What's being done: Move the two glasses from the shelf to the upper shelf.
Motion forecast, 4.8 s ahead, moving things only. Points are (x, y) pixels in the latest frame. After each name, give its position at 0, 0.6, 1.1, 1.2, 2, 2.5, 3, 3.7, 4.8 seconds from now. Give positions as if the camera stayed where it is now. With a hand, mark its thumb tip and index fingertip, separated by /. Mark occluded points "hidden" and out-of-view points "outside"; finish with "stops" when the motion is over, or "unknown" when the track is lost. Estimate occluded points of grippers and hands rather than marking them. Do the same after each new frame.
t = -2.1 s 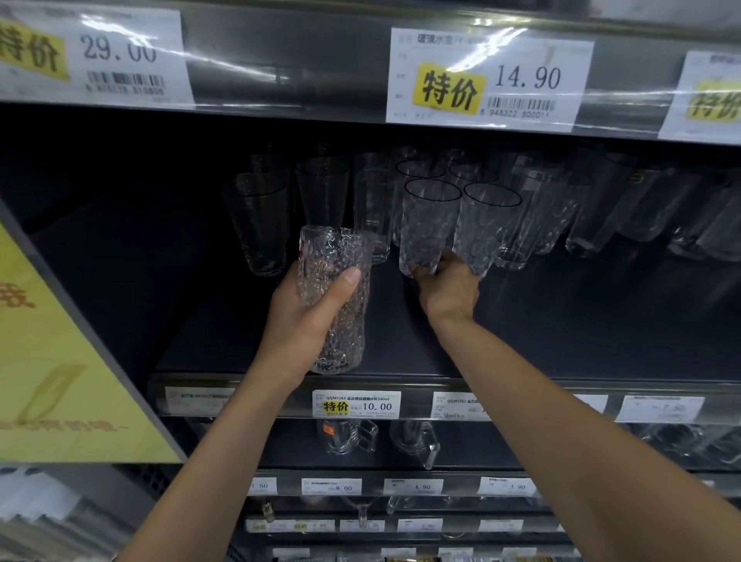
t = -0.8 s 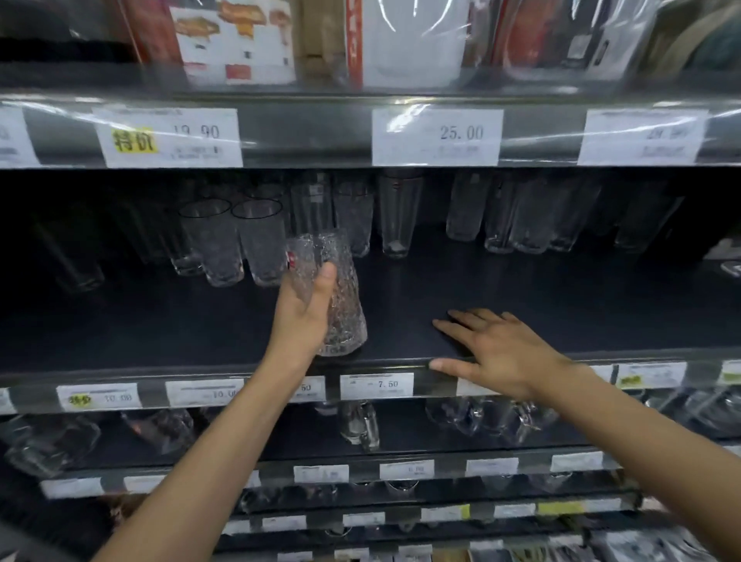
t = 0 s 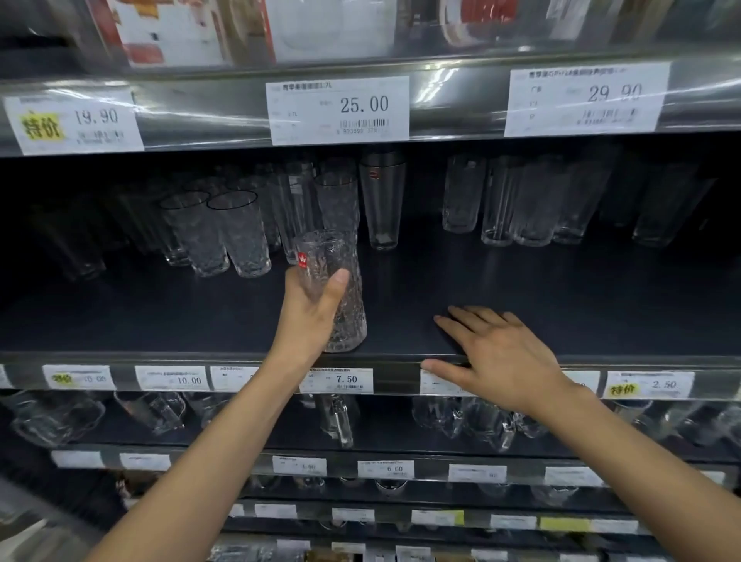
textured glass with red sticker: (332, 290) (340, 294) (282, 289) (252, 300) (86, 304) (95, 300) (137, 298) (257, 288) (388, 236)
left hand: (343, 272)/(325, 281) (364, 294)/(332, 268) (303, 286)/(276, 262) (277, 296)/(249, 270) (128, 296)/(100, 276) (134, 288)/(124, 270) (168, 282)/(152, 270) (287, 288)/(273, 264) (405, 243)/(378, 227)
right hand: (427, 360)/(435, 311) (426, 361)/(435, 312) (427, 363)/(432, 312) (420, 364)/(428, 311) (214, 359)/(259, 307) (209, 359)/(262, 308) (217, 358)/(262, 311) (319, 360)/(340, 309) (357, 354)/(393, 325)

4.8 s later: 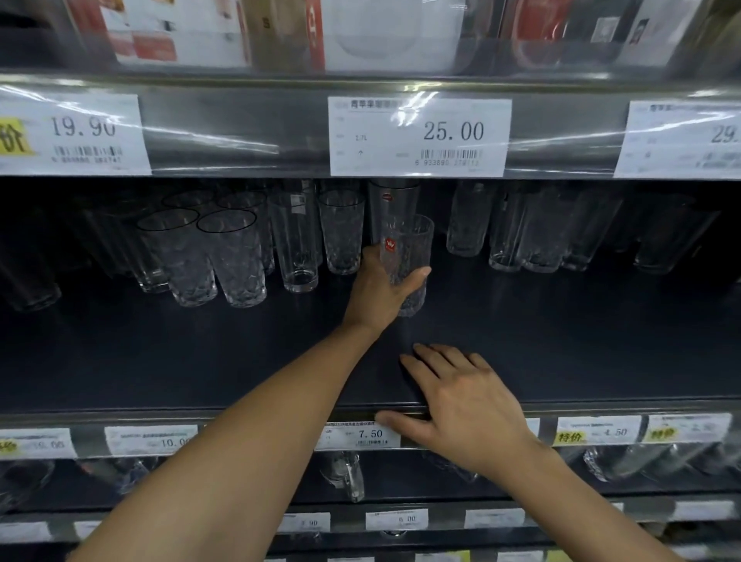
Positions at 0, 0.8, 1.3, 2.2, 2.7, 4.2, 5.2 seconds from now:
textured glass with red sticker: (405, 264) (401, 259) (396, 250) (396, 250) (396, 250) (398, 258) (350, 271)
dark-rimmed dimpled glass: (342, 233) (342, 233) (342, 233) (342, 237) (345, 249) (351, 291) (230, 300)
left hand: (424, 271)/(390, 252) (417, 262)/(386, 253) (377, 304)/(366, 296) (282, 363)/(293, 325) (279, 364)/(289, 326) (350, 317)/(329, 276) (216, 338)/(210, 299)
right hand: (383, 404)/(413, 363) (382, 405)/(411, 364) (383, 387)/(394, 346) (330, 237)/(342, 204) (336, 241)/(343, 224) (370, 263)/(425, 255) (323, 294)/(366, 264)

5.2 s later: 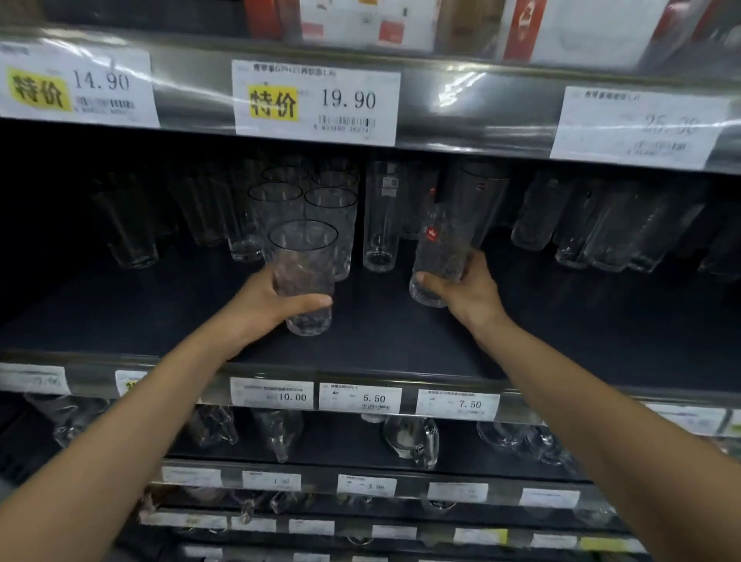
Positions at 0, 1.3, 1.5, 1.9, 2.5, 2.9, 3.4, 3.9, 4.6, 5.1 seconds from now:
textured glass with red sticker: (442, 255) (419, 220) stops
dark-rimmed dimpled glass: (304, 276) (273, 259) stops
left hand: (334, 306)/(320, 270) (288, 277)/(266, 250) (287, 276)/(267, 249) (286, 275)/(262, 249) (285, 276)/(261, 253) (289, 287)/(258, 257) (334, 318)/(337, 318) (668, 412)/(683, 421) outside/(724, 307) (610, 256)/(580, 250)
right hand: (418, 274)/(454, 250) (408, 247)/(436, 240) (411, 246)/(435, 238) (414, 246)/(436, 239) (417, 246)/(435, 245) (415, 258)/(427, 258) (482, 369)/(484, 354) outside outside outside

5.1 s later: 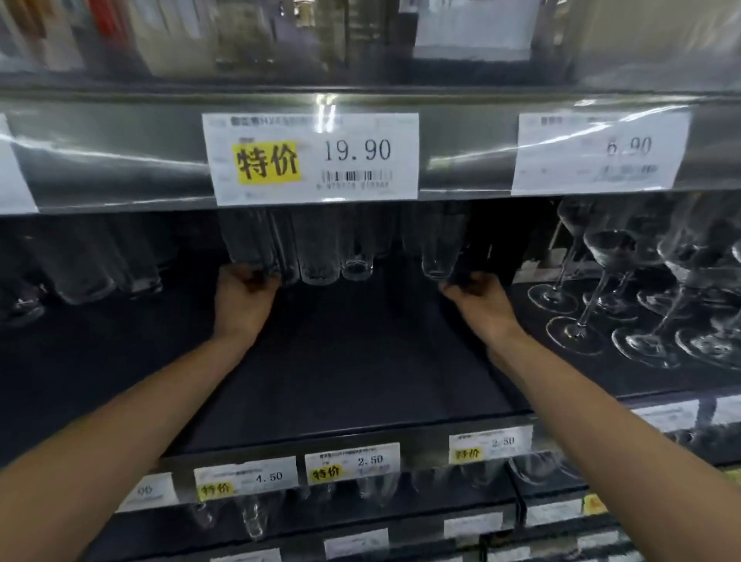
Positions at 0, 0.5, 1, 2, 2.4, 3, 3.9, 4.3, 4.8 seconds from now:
smooth tall glass with red and white label: (284, 246) (278, 241) (269, 272) (96, 500) hidden hidden hidden outside outside
tapered hammered glass: (441, 243) (444, 236) (452, 253) (369, 384) outside hidden outside outside outside
left hand: (281, 274)/(259, 270) (288, 262)/(252, 246) (298, 290)/(269, 276) (148, 483)/(102, 435) unknown
right hand: (437, 279)/(466, 273) (418, 247)/(455, 244) (429, 274)/(451, 254) (353, 395)/(309, 389) outside unknown

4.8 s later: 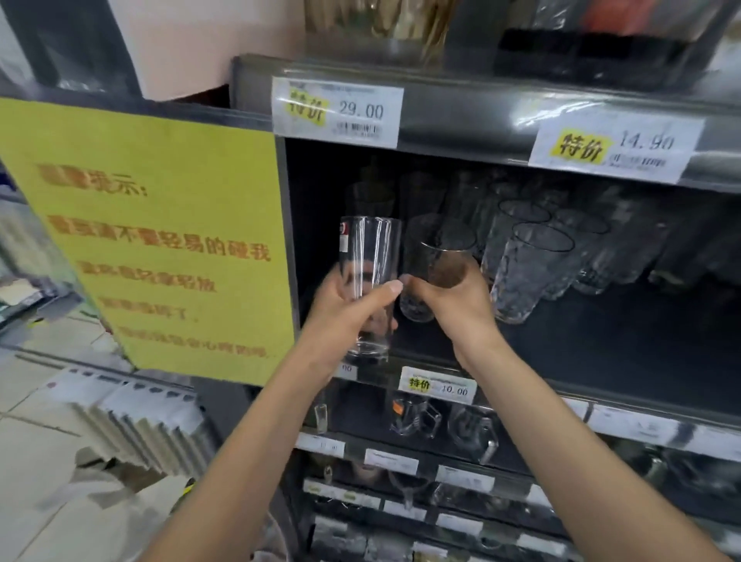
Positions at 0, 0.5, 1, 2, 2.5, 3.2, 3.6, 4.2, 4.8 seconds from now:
smooth tall glass with red and white label: (369, 286) (353, 277) (347, 278) (346, 279) (347, 278) (561, 306) (723, 336) (670, 309) (627, 275)
tapered hammered glass: (432, 267) (421, 257) (416, 245) (419, 230) stops
left hand: (397, 284)/(379, 269) (379, 275)/(364, 261) (374, 274)/(360, 262) (367, 272)/(358, 261) (371, 269)/(360, 258) (630, 292)/(586, 291) outside/(731, 317) (719, 323)/(668, 291) (665, 293)/(611, 283)
right hand: (401, 274)/(429, 262) (391, 265)/(426, 249) (388, 254)/(430, 245) (396, 251)/(430, 240) (400, 274)/(426, 268) (660, 404)/(648, 366) outside outside outside

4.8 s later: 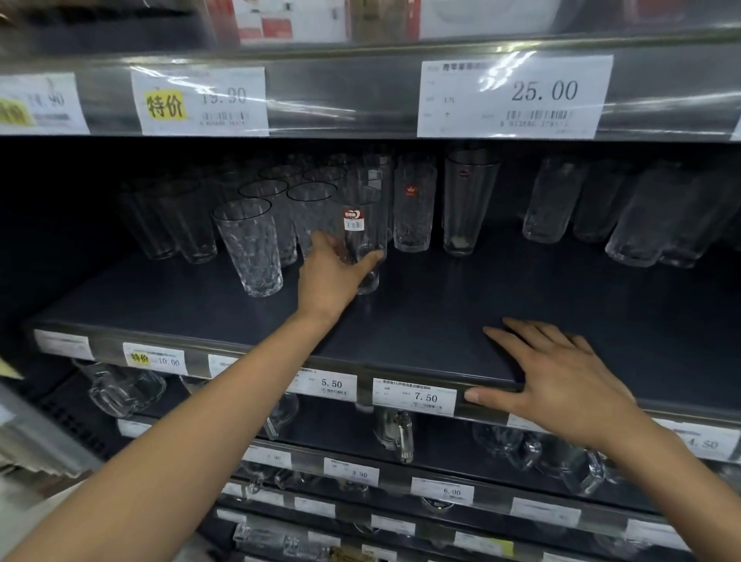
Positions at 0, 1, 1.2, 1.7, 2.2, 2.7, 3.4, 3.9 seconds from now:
left hand: (381, 253)/(339, 248) (373, 264)/(342, 250) (372, 265)/(342, 250) (369, 271)/(351, 265) (397, 307)/(400, 305) (624, 304)/(626, 304) (687, 263)/(659, 256) (683, 236)/(620, 215)
right hand: (470, 389)/(482, 320) (472, 389)/(484, 319) (471, 390)/(483, 321) (471, 390)/(483, 322) (532, 338)/(528, 308) outside outside (701, 235)/(692, 224)

